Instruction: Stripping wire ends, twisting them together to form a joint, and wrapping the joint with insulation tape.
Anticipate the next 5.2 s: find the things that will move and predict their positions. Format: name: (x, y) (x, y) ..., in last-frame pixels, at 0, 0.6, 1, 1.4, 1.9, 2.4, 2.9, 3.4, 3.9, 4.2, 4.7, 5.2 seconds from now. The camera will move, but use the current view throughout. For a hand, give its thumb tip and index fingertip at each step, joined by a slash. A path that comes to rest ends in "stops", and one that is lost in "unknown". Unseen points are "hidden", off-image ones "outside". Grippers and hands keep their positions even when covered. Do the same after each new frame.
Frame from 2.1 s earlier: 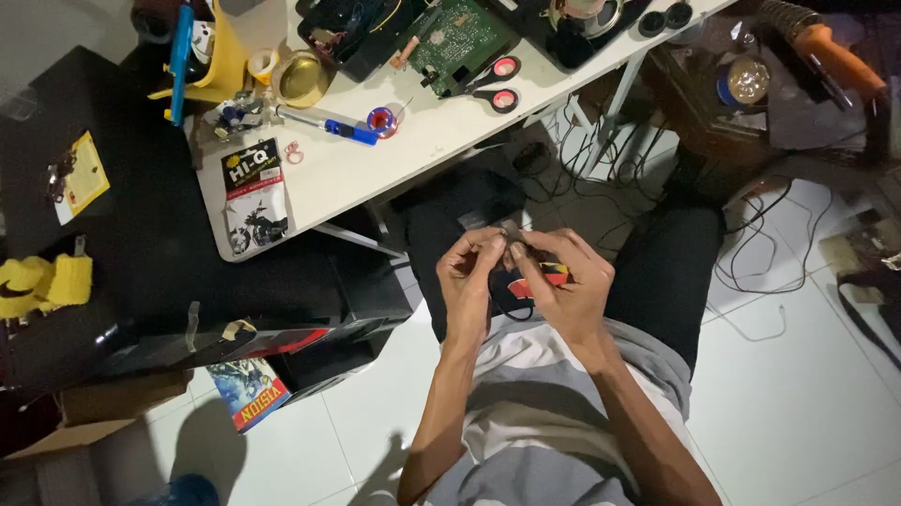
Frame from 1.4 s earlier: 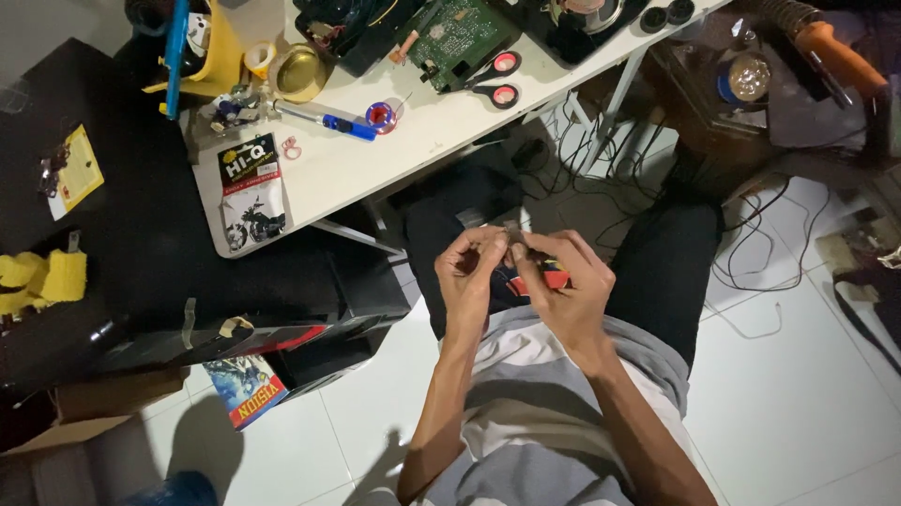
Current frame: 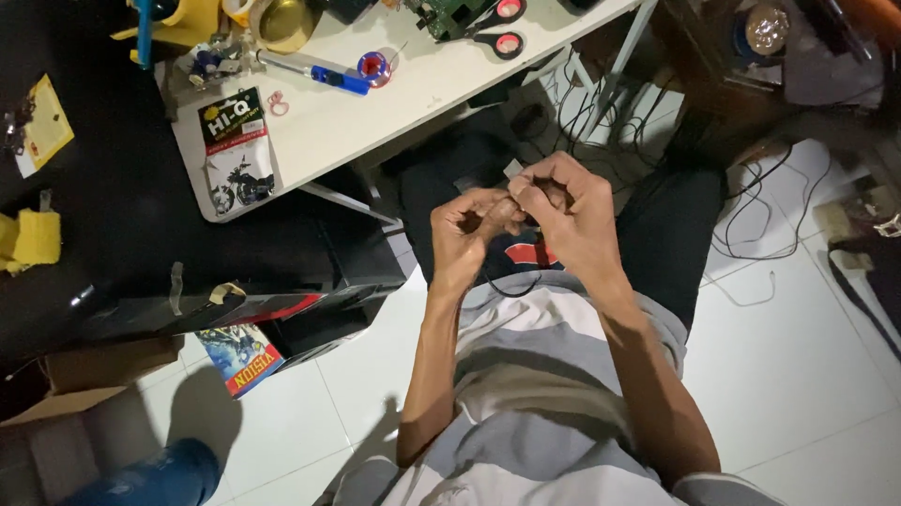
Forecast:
thin black wire: (500, 290) (461, 253) (455, 246) (491, 281) (491, 287) (500, 196) (505, 188) (499, 192) (502, 191) stops
small metal cutter blade: (514, 171) (524, 168) (514, 218) (528, 182) (515, 164) (523, 163) (527, 174) (511, 186) (511, 187) (512, 184) stops
left hand: (514, 205)/(514, 202) (461, 185)/(469, 178) (441, 183)/(448, 172) (491, 189)/(493, 182) (507, 197)/(509, 192) (511, 200)/(508, 188) (507, 196)/(504, 188) (502, 192)/(500, 189) (501, 191)/(501, 192) (502, 192)/(506, 194) (505, 194)/(507, 196) (504, 193)/(502, 189)
right hand: (521, 191)/(516, 192) (530, 194)/(520, 180) (526, 237)/(509, 231) (537, 205)/(527, 196) (518, 191)/(515, 182) (525, 188)/(521, 180) (531, 194)/(534, 168) (515, 196)/(520, 187) (515, 197)/(517, 190) (516, 198)/(516, 193) (523, 193)/(520, 193) (529, 203)/(523, 196)

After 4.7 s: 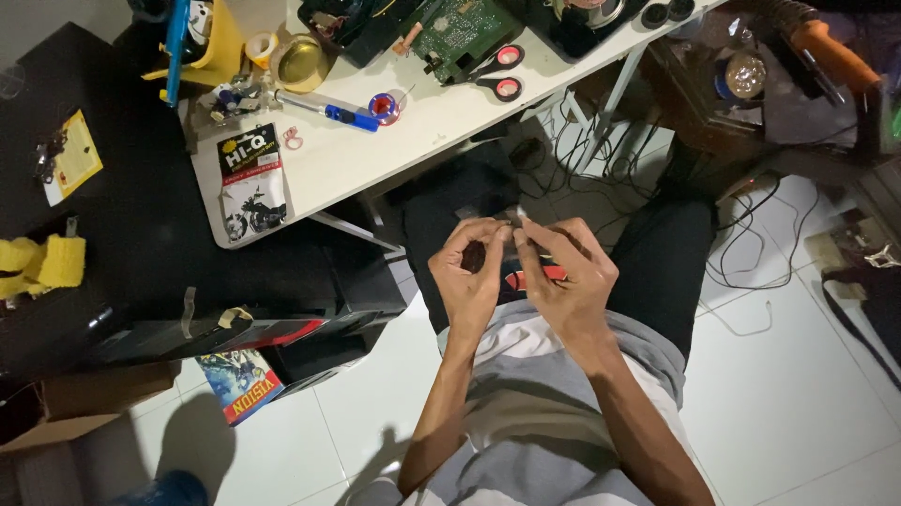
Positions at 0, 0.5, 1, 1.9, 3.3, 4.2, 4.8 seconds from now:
thin black wire: (507, 225) (509, 231) (513, 225) (516, 300) (510, 306) stops

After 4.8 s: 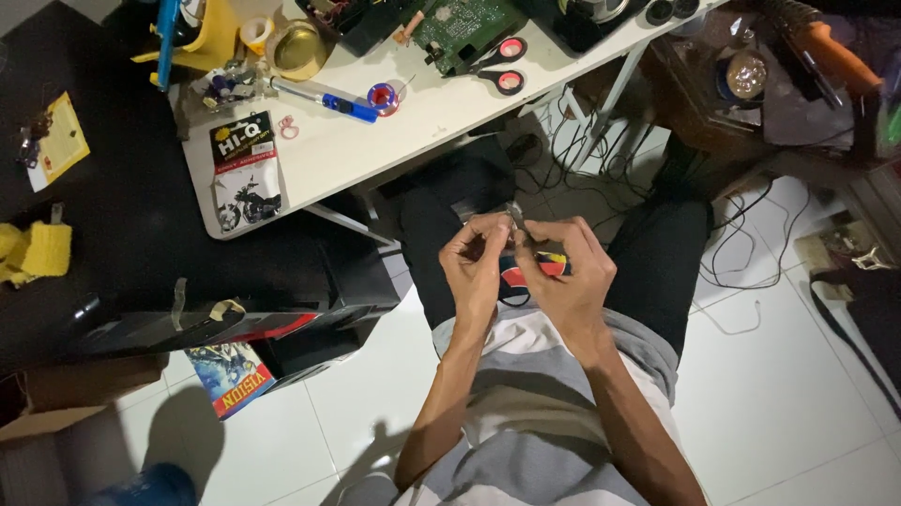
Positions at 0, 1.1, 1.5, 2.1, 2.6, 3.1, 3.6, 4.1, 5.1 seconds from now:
thin black wire: (507, 302) (510, 302) (509, 303) (511, 227) (511, 304) (507, 306) (502, 274) (430, 210) (471, 219)
small metal cutter blade: (515, 216) (518, 229) (516, 226) (520, 217) (519, 216) (518, 216) (509, 214) (458, 125) (447, 101)
left hand: (508, 223)/(512, 225) (512, 230)/(515, 239) (509, 231)/(512, 237) (512, 230)/(516, 229) (511, 228)/(518, 230) (511, 227)/(518, 235) (505, 225)/(506, 233) (430, 215)/(436, 217) (474, 224)/(474, 221)
right hand: (524, 233)/(527, 228) (526, 236)/(522, 242) (525, 229)/(520, 239) (526, 232)/(529, 232) (527, 232)/(528, 232) (527, 230)/(525, 233) (516, 227)/(522, 226) (460, 132)/(453, 131) (478, 214)/(471, 212)

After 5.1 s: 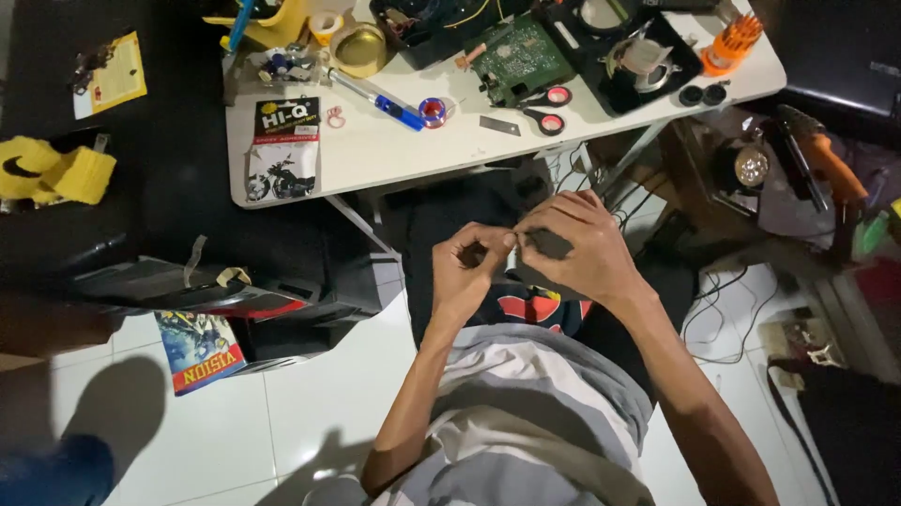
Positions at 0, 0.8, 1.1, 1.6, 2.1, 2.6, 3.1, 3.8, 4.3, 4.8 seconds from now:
thin black wire: (514, 236) (533, 269) (540, 271) (552, 306) (555, 312) (546, 317) (542, 326) (543, 327) (550, 330) (542, 331)
left hand: (512, 242)/(512, 240) (559, 258)/(563, 252) (569, 259)/(572, 258) (552, 245)/(557, 245) (559, 258)/(560, 256) (570, 268)/(567, 266) (577, 273)/(575, 277) (580, 274)/(576, 281) (562, 271)/(564, 274) (562, 274)/(565, 276)
right hand: (524, 233)/(520, 228) (573, 250)/(572, 252) (583, 251)/(586, 249) (675, 219)/(674, 237) (583, 259)/(580, 248) (582, 262)/(583, 250) (581, 256)/(600, 259) (580, 264)/(600, 251) (607, 262)/(605, 249) (582, 267)/(582, 261)

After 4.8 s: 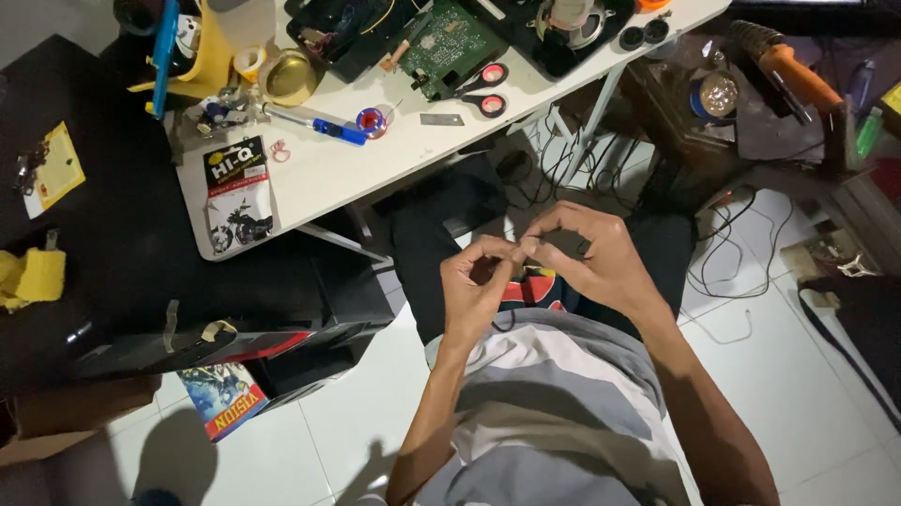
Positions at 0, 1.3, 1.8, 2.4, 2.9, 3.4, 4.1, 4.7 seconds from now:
thin black wire: (508, 318) (526, 309) (485, 278) (481, 295) (493, 331) (501, 318) stops
left hand: (521, 256)/(523, 257) (527, 256)/(527, 257) (475, 235)/(479, 235) (469, 234)/(471, 234) (501, 249)/(503, 251) (507, 252)/(509, 255) (520, 251)/(518, 253) (510, 250)/(514, 249)
right hand: (533, 247)/(533, 240) (550, 234)/(537, 221) (511, 289)/(514, 260) (513, 306)/(504, 294) (521, 249)/(513, 240) (541, 249)/(534, 246) (535, 255)/(528, 258) (523, 255)/(523, 255)

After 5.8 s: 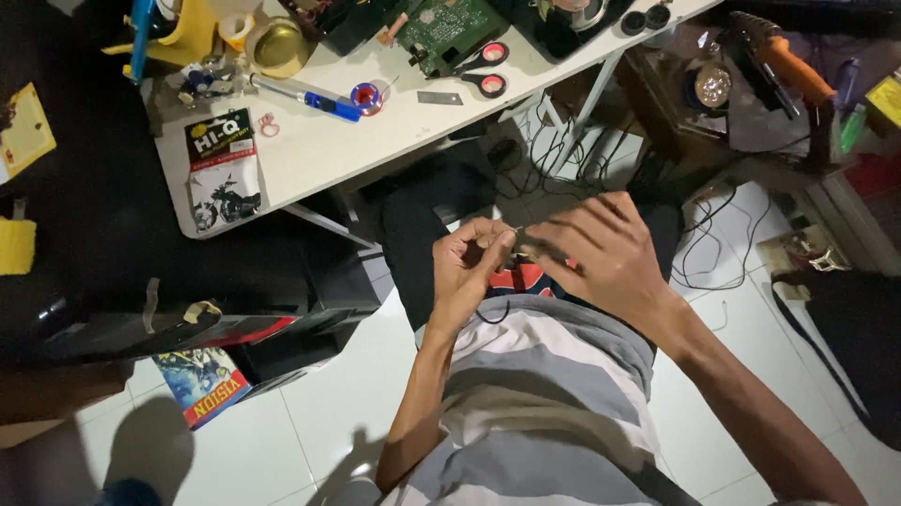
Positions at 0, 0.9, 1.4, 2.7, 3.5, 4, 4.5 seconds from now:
thin black wire: (505, 306) (500, 320) (496, 321) (473, 350) (481, 349) (486, 352) (479, 338)
left hand: (511, 235)/(514, 241) (524, 246)/(525, 249) (530, 256)/(528, 253) (529, 327)/(527, 323) (517, 278)/(517, 270) (521, 277)/(521, 266) (514, 277)/(515, 276)
right hand: (528, 241)/(529, 232) (552, 232)/(545, 226) (547, 241)/(543, 236) (540, 315)/(548, 336) (550, 272)/(540, 259) (542, 274)/(544, 266) (537, 265)/(530, 260)

